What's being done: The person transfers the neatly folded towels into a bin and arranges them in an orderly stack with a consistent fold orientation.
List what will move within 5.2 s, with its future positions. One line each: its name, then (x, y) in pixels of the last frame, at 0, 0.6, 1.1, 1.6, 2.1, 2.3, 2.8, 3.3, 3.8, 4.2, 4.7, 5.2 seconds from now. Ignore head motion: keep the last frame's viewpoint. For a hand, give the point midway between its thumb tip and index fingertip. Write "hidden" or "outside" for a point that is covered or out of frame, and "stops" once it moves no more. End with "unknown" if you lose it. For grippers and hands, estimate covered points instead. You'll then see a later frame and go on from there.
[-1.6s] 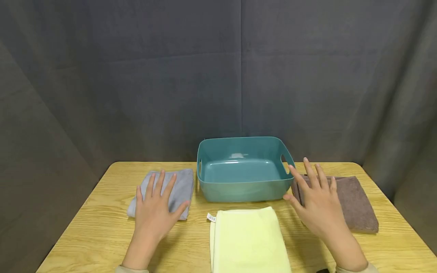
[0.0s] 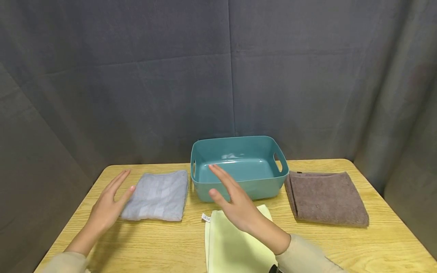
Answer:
light blue-gray folded towel: (158, 196) (158, 196) (158, 196) (158, 196) (158, 196) (158, 196) (157, 197) (158, 198) (156, 201) (156, 202) (154, 203) (150, 205)
left hand: (139, 175) (134, 176) (134, 180) (136, 182) (140, 184) (140, 185) (141, 188) (141, 191) (143, 194) (144, 197) (144, 196) (139, 196)
right hand: (211, 175) (185, 176) (176, 179) (179, 180) (181, 183) (182, 184) (183, 185) (184, 187) (183, 193) (184, 195) (181, 195) (178, 194)

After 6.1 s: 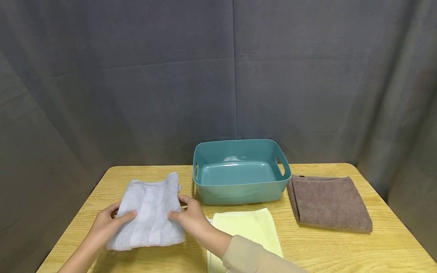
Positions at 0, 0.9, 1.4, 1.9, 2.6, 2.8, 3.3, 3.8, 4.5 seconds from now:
light blue-gray folded towel: (149, 213) (159, 224) (172, 227) (187, 229) (205, 229) (210, 229) (220, 230) (229, 230) (241, 226)
left hand: (138, 202) (144, 210) (153, 213) (165, 217) (182, 217) (185, 217) (194, 217) (202, 217) (215, 213)
right hand: (175, 202) (186, 209) (199, 214) (214, 216) (231, 217) (235, 217) (245, 218) (253, 218) (267, 215)

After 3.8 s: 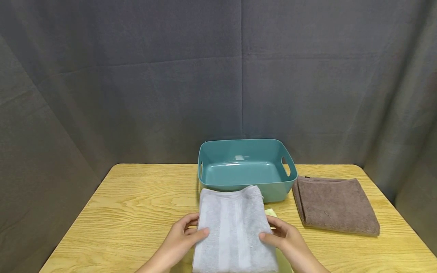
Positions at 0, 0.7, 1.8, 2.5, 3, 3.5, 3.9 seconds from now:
light blue-gray folded towel: (234, 231) (246, 226) (253, 211) (252, 196) (250, 186) (247, 174) (245, 167)
left hand: (206, 217) (219, 213) (223, 200) (223, 187) (222, 177) (219, 166) (219, 159)
right hand: (258, 218) (272, 216) (276, 202) (275, 187) (274, 178) (270, 168) (267, 160)

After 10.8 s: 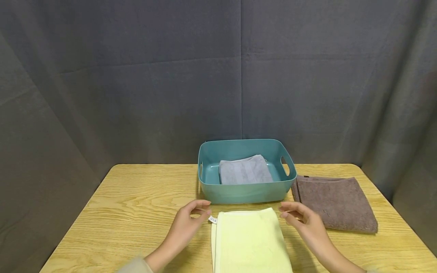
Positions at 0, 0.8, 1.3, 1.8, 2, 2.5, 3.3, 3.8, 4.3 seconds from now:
left hand: (213, 203) (215, 221) (215, 226) (214, 230) (213, 231) (212, 237) (223, 233) stops
right hand: (278, 202) (281, 218) (282, 226) (281, 229) (280, 230) (276, 231) (272, 231) stops

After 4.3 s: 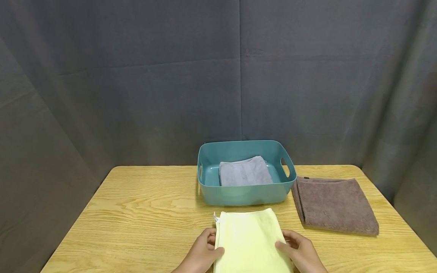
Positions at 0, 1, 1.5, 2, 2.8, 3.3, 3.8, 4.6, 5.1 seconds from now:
pale yellow folded towel: (251, 246) (256, 244) (257, 241) (257, 234) (255, 213) (253, 203) (250, 194) (250, 177) (248, 166)
left hand: (221, 233) (224, 229) (224, 227) (224, 220) (224, 200) (221, 192) (219, 184) (221, 168) (220, 158)
right hand: (273, 230) (279, 225) (281, 222) (281, 216) (280, 198) (279, 189) (277, 181) (276, 163) (273, 154)

